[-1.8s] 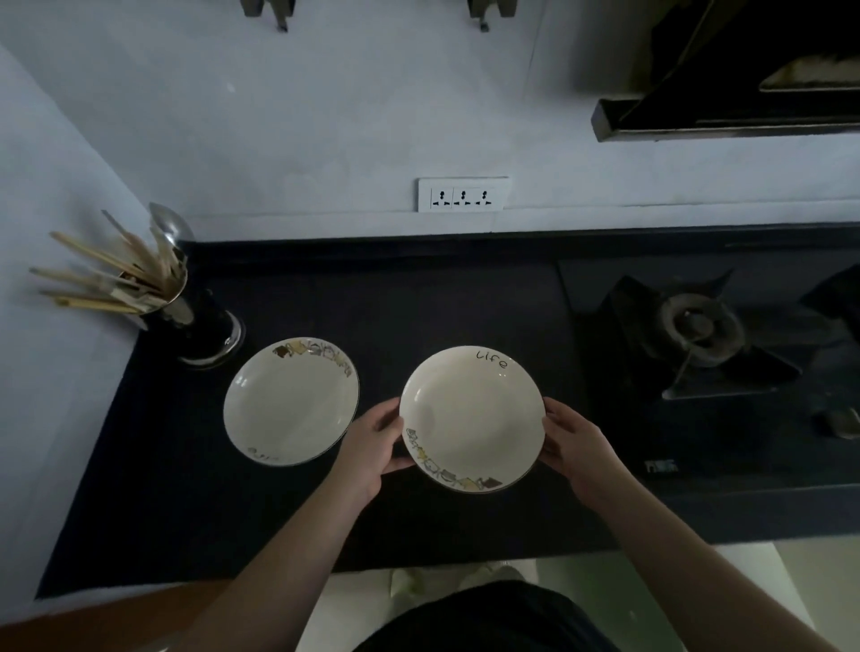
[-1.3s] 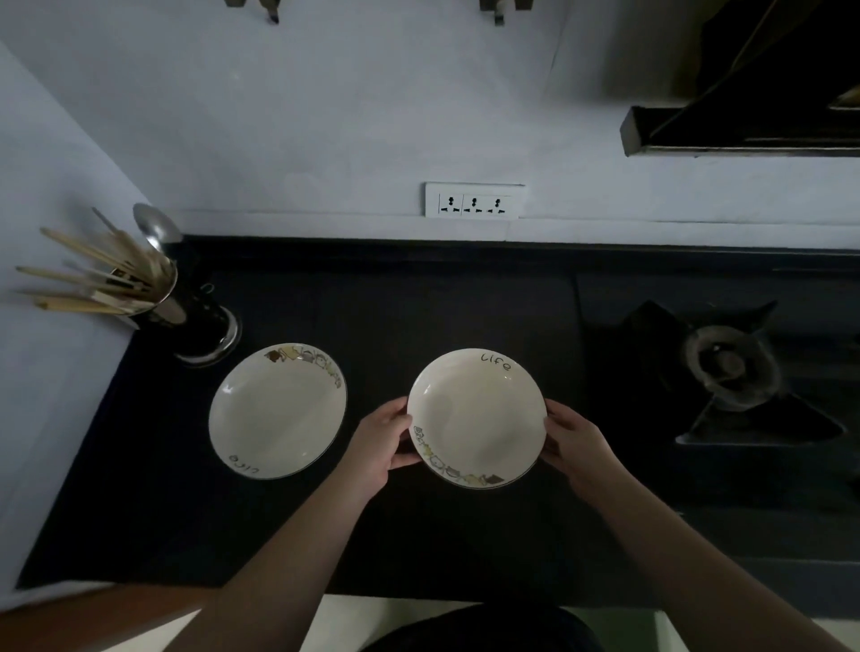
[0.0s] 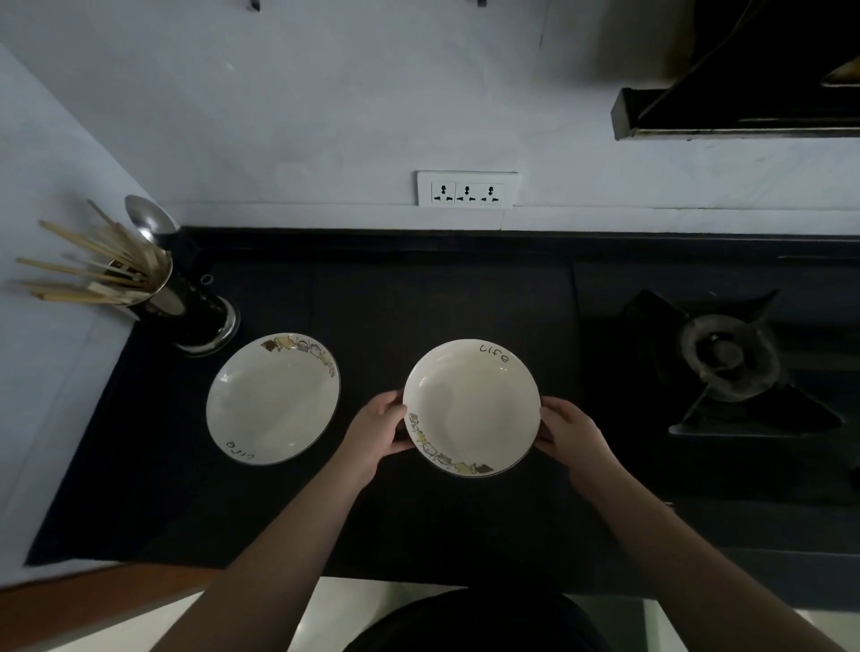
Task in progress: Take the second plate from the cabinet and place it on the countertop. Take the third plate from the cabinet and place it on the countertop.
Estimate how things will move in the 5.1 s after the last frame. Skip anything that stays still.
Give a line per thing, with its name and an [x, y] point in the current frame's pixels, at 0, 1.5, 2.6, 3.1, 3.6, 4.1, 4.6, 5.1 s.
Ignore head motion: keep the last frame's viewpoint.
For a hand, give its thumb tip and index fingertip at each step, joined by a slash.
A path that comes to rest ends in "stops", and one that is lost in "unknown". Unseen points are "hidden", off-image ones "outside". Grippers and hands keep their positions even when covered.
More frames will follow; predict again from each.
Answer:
left hand: [412, 409]/[398, 391] [400, 627]/[420, 553] outside outside outside outside outside outside
right hand: [533, 408]/[538, 400] outside outside unknown

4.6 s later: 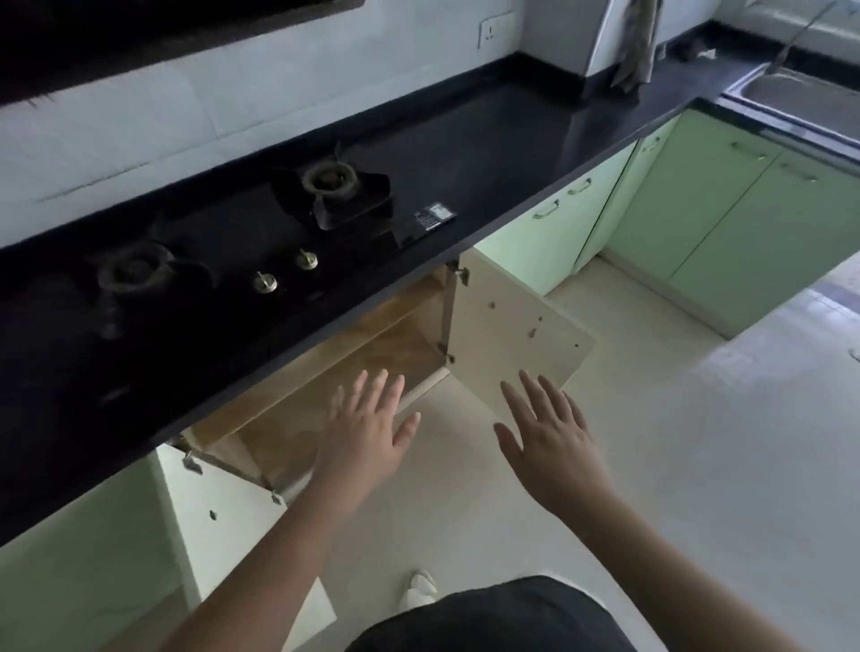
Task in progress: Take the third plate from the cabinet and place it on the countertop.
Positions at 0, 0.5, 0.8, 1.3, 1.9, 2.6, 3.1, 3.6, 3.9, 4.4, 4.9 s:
white plate with cartoon rim: [378, 318] [378, 318] [378, 318] [378, 318] [378, 318] [378, 318] [391, 330] [383, 325] [384, 307] [407, 336] [503, 368]
left hand: [414, 410]/[396, 373] [386, 348]/[364, 331] [383, 332]/[360, 326] [388, 359]/[370, 350] [356, 328]/[338, 315] [342, 285]/[326, 279] [338, 294]/[335, 292] [344, 301]/[346, 298] [357, 316]/[363, 320] [376, 391]/[375, 379] [424, 432]/[429, 403]
right hand: [497, 421]/[507, 377] [435, 327]/[430, 298] [425, 315]/[416, 299] [399, 332]/[393, 318] [369, 307]/[368, 288] [391, 266]/[392, 254] [394, 267]/[395, 266] [404, 281]/[405, 281] [415, 297]/[415, 295] [452, 342]/[445, 332] [535, 376]/[524, 355]

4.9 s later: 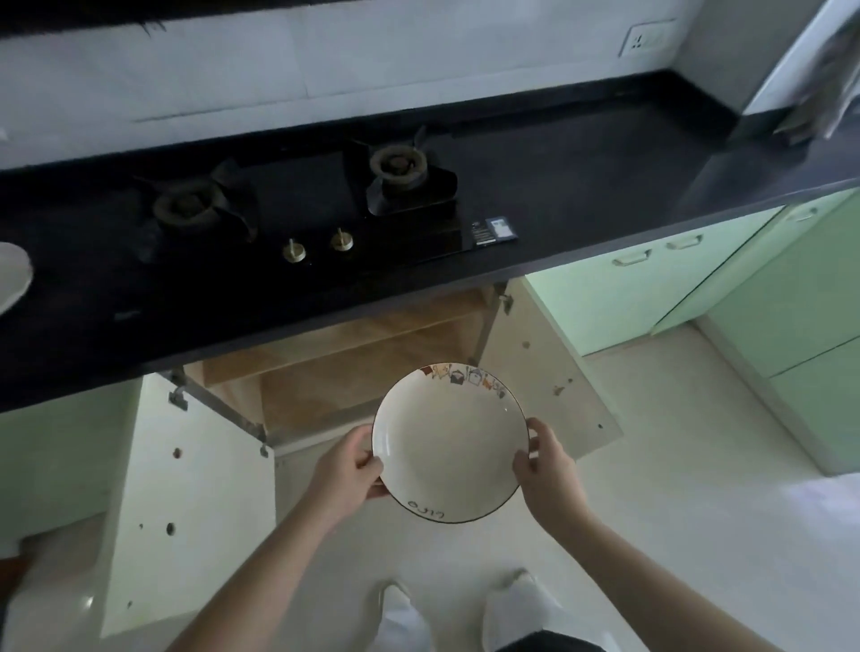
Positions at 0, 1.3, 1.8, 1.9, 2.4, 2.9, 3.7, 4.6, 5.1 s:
white plate with cartoon rim: [450, 442] outside outside outside [771, 180] [613, 162] [559, 170] stops
left hand: [373, 464]/[387, 436] [737, 356]/[749, 335] [753, 267]/[769, 247] [760, 250]/[774, 229] [693, 204]/[686, 192] [559, 184]/[559, 169] [519, 188]/[510, 182] stops
right hand: [519, 450]/[517, 422] outside outside outside [792, 194]/[781, 187] [647, 173]/[637, 168] [591, 171]/[582, 169] stops

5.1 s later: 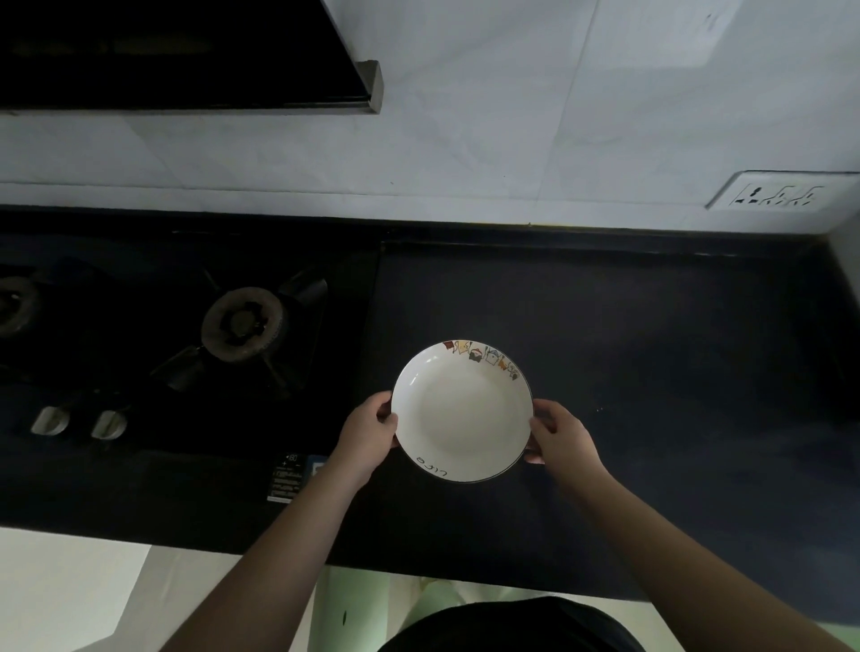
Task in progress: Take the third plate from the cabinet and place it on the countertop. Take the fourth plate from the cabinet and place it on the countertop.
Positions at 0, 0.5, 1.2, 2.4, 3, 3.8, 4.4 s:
left hand: [393, 414]/[392, 389] [374, 447]/[376, 438] outside/[360, 617] outside outside outside outside
right hand: [528, 418]/[527, 402] [540, 464]/[534, 451] outside/[562, 645] outside outside outside outside

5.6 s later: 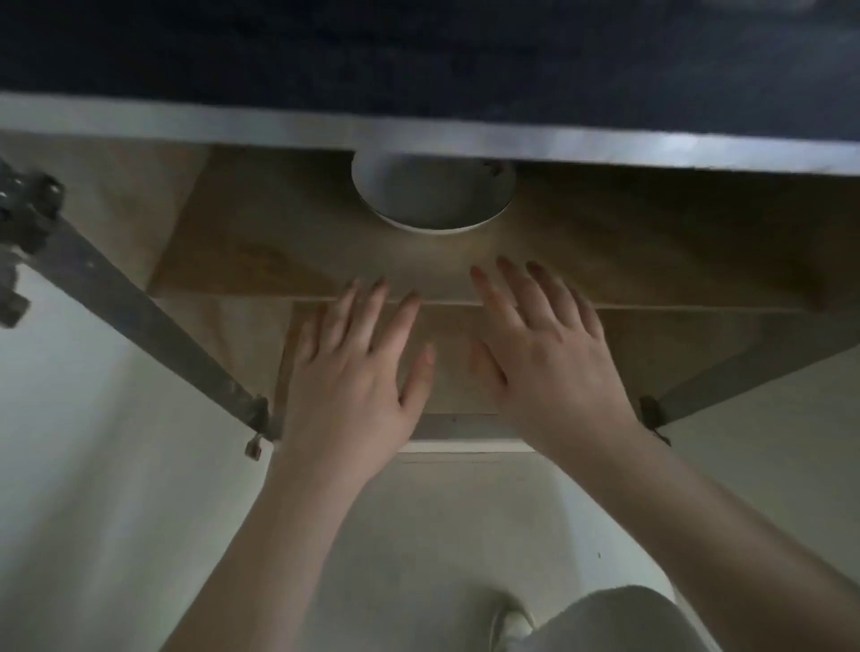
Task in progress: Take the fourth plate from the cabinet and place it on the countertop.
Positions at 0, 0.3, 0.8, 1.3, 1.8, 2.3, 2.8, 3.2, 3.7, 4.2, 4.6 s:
white plate with cartoon rim: [433, 185] [433, 185] [433, 185] [432, 179] [438, 192] [433, 248] [502, 589] hidden hidden hidden hidden
left hand: [428, 342]/[411, 299] [414, 295]/[399, 250] [393, 202]/[374, 157] [370, 191]/[355, 165] [368, 203]/[351, 162] [343, 270]/[333, 215] outside/[198, 565] unknown
right hand: [475, 333]/[488, 275] [463, 310]/[476, 259] [472, 218]/[491, 176] [505, 184]/[510, 182] [512, 204]/[515, 178] [524, 264]/[510, 235] [800, 623]/[712, 497] unknown

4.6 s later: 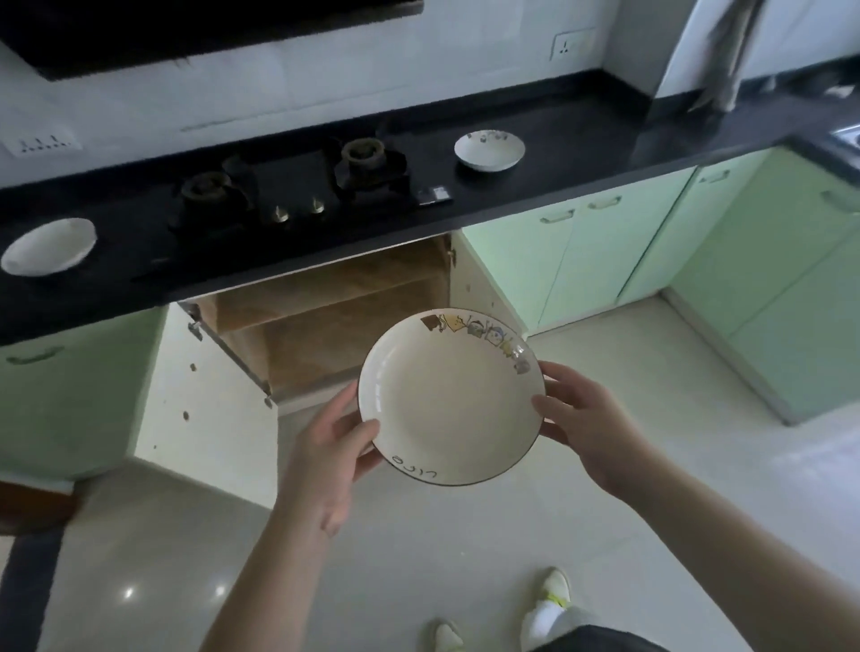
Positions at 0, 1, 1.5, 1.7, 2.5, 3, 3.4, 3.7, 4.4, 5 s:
white plate with cartoon rim: [451, 397] [797, 267] [709, 176] [695, 153] [629, 110] [585, 117] [581, 118] [579, 123] [583, 130] [582, 134]
left hand: [377, 425]/[376, 381] [721, 270]/[733, 237] [650, 174]/[667, 149] [645, 145]/[651, 129] [592, 118]/[598, 99] [553, 124]/[545, 119] [552, 128]/[543, 121] [554, 130]/[541, 128] [558, 136]/[546, 134] [556, 142]/[541, 142]
right hand: [534, 403]/[518, 369] outside [762, 195]/[762, 168] [742, 172]/[742, 146] [665, 115]/[656, 98] [619, 115]/[614, 104] [613, 110]/[606, 106] [608, 115]/[603, 111] [612, 126]/[607, 115] [611, 127]/[606, 122]

